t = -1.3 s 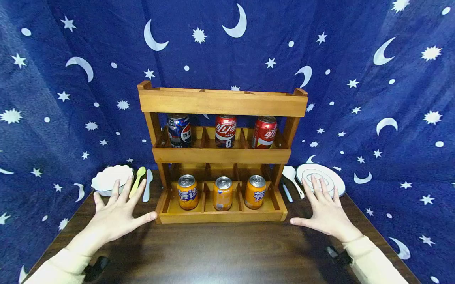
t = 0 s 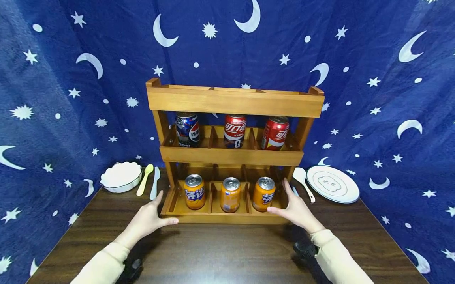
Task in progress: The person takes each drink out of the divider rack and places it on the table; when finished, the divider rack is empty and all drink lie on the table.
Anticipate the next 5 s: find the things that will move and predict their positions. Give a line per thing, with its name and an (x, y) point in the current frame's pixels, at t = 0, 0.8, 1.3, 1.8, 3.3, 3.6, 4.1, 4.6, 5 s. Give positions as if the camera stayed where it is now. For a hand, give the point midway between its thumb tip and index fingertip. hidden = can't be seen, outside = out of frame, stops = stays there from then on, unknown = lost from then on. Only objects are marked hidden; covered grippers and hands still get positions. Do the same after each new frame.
orange Fanta can: (264, 194) (264, 193) (297, 192) (317, 209) (311, 208) stops
orange Fanta can: (230, 195) (230, 195) (230, 195) (230, 195) (230, 195) (230, 195) (231, 195) (255, 194) (295, 207)
right hand: (277, 195) (266, 190) (304, 190) (324, 206) (254, 190) (233, 190) (227, 191) (255, 192) (298, 205)

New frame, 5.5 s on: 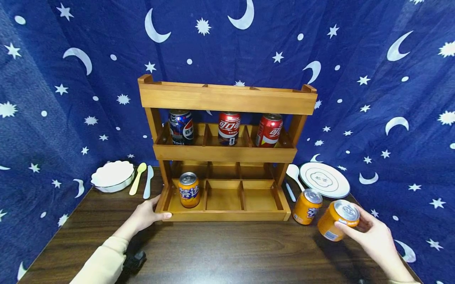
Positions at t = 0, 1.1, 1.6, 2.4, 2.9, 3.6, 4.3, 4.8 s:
orange Fanta can: (338, 220) (330, 211) stops
orange Fanta can: (189, 190) (189, 190) (189, 190) (189, 190) (189, 190) (195, 184) (262, 192) (317, 217)
right hand: (344, 216) (340, 205) (325, 184) (207, 183) (185, 183) (193, 182) (265, 189) (327, 214)

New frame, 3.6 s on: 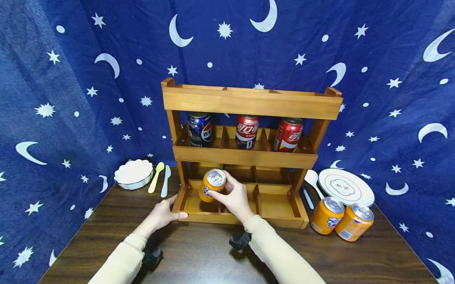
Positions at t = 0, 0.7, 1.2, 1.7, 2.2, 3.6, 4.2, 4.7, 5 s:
orange Fanta can: (212, 185) (280, 197) (339, 227) (396, 243) (385, 229) stops
red Coca-Cola can: (288, 135) (288, 135) (288, 135) (288, 135) (288, 135) (288, 135) (289, 135) (315, 141) (337, 182)
right hand: (210, 184) (283, 195) (350, 224) (411, 240) (399, 227) (291, 124) (290, 130) (320, 141) (344, 176)

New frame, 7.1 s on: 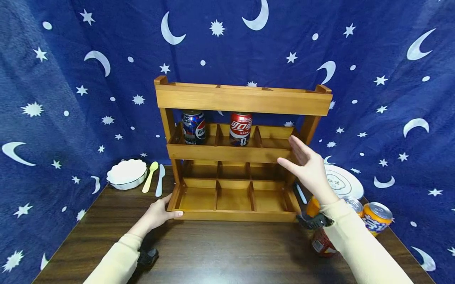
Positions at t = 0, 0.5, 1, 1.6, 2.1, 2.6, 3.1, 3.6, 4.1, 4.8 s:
red Coca-Cola can with dark band: (240, 129) (240, 129) (241, 130) (252, 129) (314, 157) (373, 203) (371, 236) (362, 241) (362, 242) (369, 242)
right hand: (286, 149) (248, 119) (237, 119) (255, 127) (322, 155) (383, 200) (383, 231) (374, 238) (374, 238) (298, 160)

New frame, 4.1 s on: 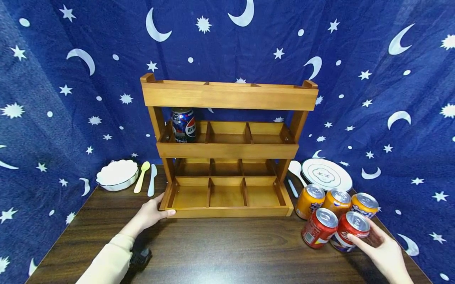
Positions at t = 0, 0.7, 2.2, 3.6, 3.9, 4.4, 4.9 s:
dark blue Pepsi can: (183, 125) (183, 125) (187, 126) (330, 176) (369, 193) (404, 221) (382, 234)
right hand: (361, 228) (286, 155) (179, 120) (339, 177) (377, 192) (414, 219) (395, 234)

